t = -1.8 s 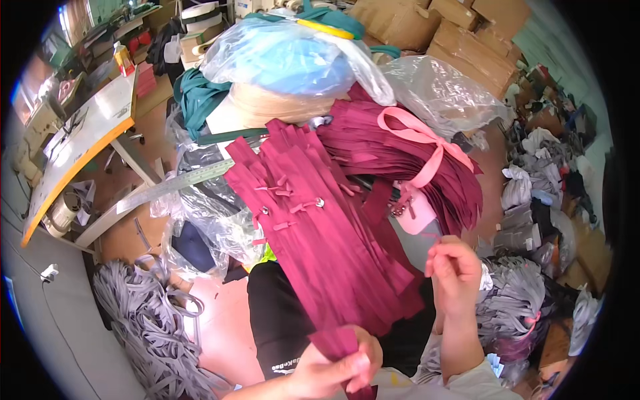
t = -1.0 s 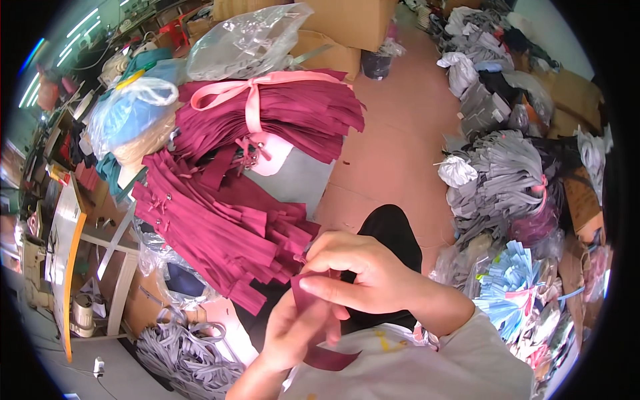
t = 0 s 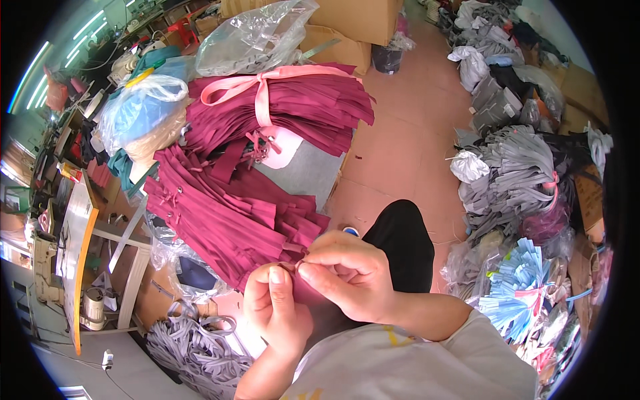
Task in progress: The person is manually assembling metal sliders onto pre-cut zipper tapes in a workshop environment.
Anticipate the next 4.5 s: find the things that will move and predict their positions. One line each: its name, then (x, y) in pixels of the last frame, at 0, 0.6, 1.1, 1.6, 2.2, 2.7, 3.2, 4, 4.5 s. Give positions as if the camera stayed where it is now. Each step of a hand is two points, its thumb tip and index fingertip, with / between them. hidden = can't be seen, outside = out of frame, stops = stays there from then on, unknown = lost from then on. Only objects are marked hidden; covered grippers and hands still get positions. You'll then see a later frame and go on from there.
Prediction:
metal slider with pink pull tab: (303, 256) (325, 254) (323, 270) (311, 281) (310, 279) (307, 278) (307, 274) (288, 269) (283, 270)
left hand: (275, 275)/(279, 266) (290, 286)/(290, 277) (290, 293)/(293, 285) (301, 297)/(299, 288) (301, 295)/(296, 287) (301, 292)/(295, 288) (305, 289)/(296, 287) (286, 279)/(273, 260) (277, 279)/(269, 265)
right hand: (306, 273)/(306, 265) (339, 253)/(318, 235) (338, 272)/(316, 264) (330, 287)/(315, 269) (326, 277)/(312, 260) (322, 277)/(308, 261) (320, 271)/(304, 247) (311, 277)/(307, 272) (301, 281)/(303, 274)

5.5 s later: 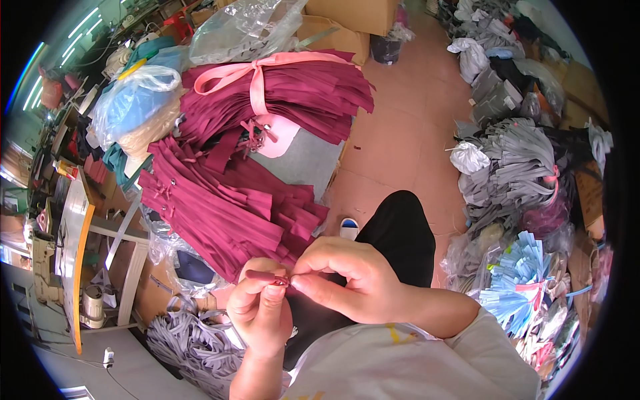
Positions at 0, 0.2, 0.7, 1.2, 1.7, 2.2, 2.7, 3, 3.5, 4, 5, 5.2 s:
maroon zipper tape: (290, 287) (291, 287) (300, 280) (300, 287) (305, 284) (309, 294) (305, 287) (308, 295) (305, 288) (307, 292) (300, 278) (303, 280)
metal slider with pink pull tab: (280, 281) (281, 282) (304, 305) (322, 321) (322, 315) (302, 286) (292, 272) (296, 277) (297, 276) (295, 277) (308, 298) (313, 302)
left hand: (280, 290)/(275, 276) (282, 289)/(275, 278) (307, 301)/(299, 294) (324, 321)/(310, 308) (320, 323)/(315, 304) (307, 296)/(298, 284) (281, 286)/(273, 268) (285, 287)/(278, 271) (286, 285)/(276, 270) (290, 285)/(284, 276) (304, 303)/(294, 298) (302, 306)/(296, 303)
right hand: (299, 285)/(299, 276) (305, 284)/(302, 275) (316, 292)/(312, 285) (319, 307)/(317, 300) (324, 307)/(320, 299) (315, 287)/(307, 272) (313, 272)/(291, 254) (311, 273)/(299, 265) (314, 272)/(302, 259) (314, 276)/(308, 268) (323, 292)/(311, 283) (327, 293)/(319, 284)

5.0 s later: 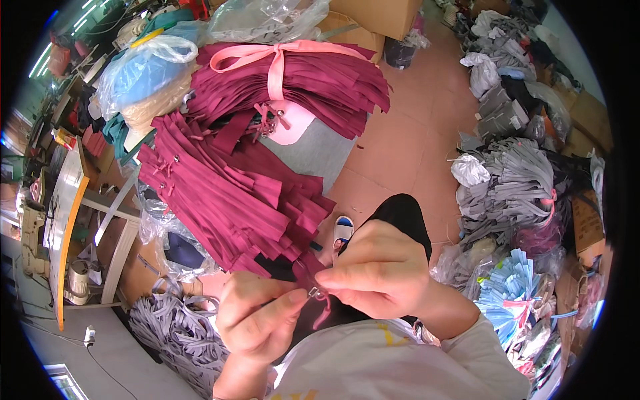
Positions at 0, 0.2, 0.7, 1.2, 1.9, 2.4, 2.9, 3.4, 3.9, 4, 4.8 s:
maroon zipper tape: (308, 272) (311, 274) (309, 273) (307, 272) (309, 267) (307, 264) (309, 272) (313, 272) (320, 281) (317, 280) (311, 292)
metal slider with pink pull tab: (315, 293) (319, 297) (319, 293) (316, 296) (311, 280) (311, 277) (311, 285) (313, 288) (310, 275) (309, 271) (303, 265)
left hand: (308, 298)/(301, 292) (305, 301)/(302, 298) (314, 300)/(305, 290) (317, 301)/(312, 296) (302, 293)/(296, 283) (314, 290)/(304, 281) (313, 302)/(300, 294) (316, 302)/(306, 299) (309, 284)/(299, 273) (304, 280)/(302, 269) (280, 263)/(290, 268)
right hand: (330, 288)/(323, 277) (334, 290)/(330, 279) (335, 299)/(333, 280) (332, 303)/(331, 290) (334, 284)/(332, 275) (327, 288)/(330, 275) (330, 290)/(329, 279) (331, 295)/(329, 285) (332, 286)/(322, 265) (325, 299)/(312, 254) (322, 283)/(327, 266)

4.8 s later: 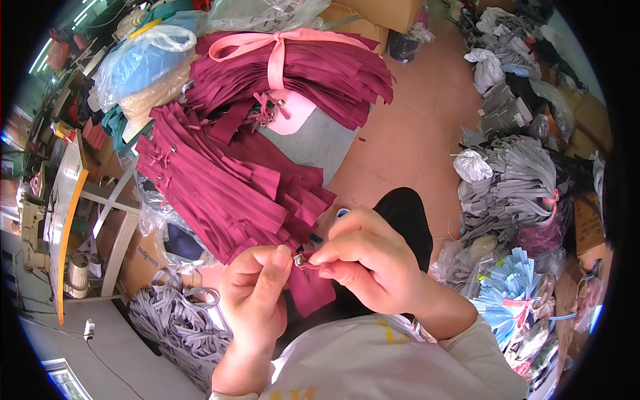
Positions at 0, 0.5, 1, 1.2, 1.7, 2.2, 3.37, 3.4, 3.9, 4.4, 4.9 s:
maroon zipper tape: (308, 288) (299, 277) (304, 268) (300, 268) (302, 276) (276, 269) (298, 274) (298, 274) (291, 268) (306, 250) (320, 251)
metal slider with pink pull tab: (300, 260) (301, 274) (321, 270) (318, 271) (299, 267) (265, 260) (292, 268) (294, 268) (289, 269) (308, 241) (324, 206)
left hand: (276, 257)/(287, 262) (278, 247)/(282, 246) (249, 258)/(284, 241) (257, 277)/(291, 248) (267, 245)/(278, 252) (241, 235)/(251, 230) (267, 242)/(268, 235) (269, 244)/(271, 235) (250, 248)/(258, 233) (317, 285)/(314, 266) (320, 292)/(321, 265)
right hand: (320, 278)/(325, 261) (322, 287)/(318, 278) (329, 269)/(335, 260) (326, 269)/(332, 260) (316, 266)/(321, 259) (309, 292)/(307, 264) (310, 287)/(302, 234) (311, 287)/(302, 235) (307, 278)/(304, 224) (316, 255)/(322, 197) (331, 216)/(341, 162)

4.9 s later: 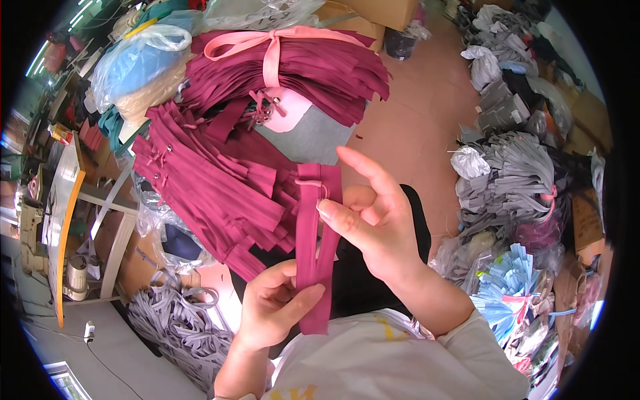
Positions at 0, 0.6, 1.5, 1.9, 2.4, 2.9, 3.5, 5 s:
maroon zipper tape: (317, 248) (321, 244) (303, 256) (293, 267) (288, 266) (290, 265) (286, 266) (305, 270)
metal slider with pink pull tab: (321, 203) (323, 194) (325, 230) (326, 233) (326, 237) (317, 243) (312, 245) (310, 245)
left hand: (318, 290)/(319, 262) (316, 272)/(318, 268) (304, 263)/(307, 250) (302, 277)/(302, 258) (288, 269)/(296, 266) (305, 266)/(304, 259) (303, 265)/(296, 260) (288, 262)/(289, 247)
right hand: (328, 213)/(338, 159) (333, 210)/(324, 181) (339, 238)/(335, 221) (341, 243)/(335, 227) (340, 248)/(335, 229) (331, 259)/(330, 239) (331, 258)/(328, 242) (323, 250)/(322, 236)

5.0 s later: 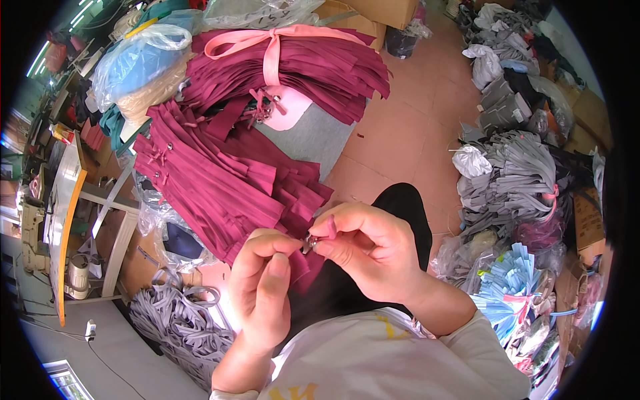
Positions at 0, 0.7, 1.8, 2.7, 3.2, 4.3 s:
metal slider with pink pull tab: (309, 243) (317, 240) (309, 247) (309, 252) (299, 254) (314, 280)
left hand: (287, 259)/(288, 245) (291, 257)/(286, 248) (299, 250)/(290, 255) (304, 269)/(300, 241) (295, 266)/(292, 244) (315, 287)/(302, 273)
right hand: (322, 248)/(321, 233) (327, 247)/(322, 233) (320, 251)/(317, 239) (320, 257)/(317, 228) (325, 258)/(318, 213) (332, 276)/(327, 268)

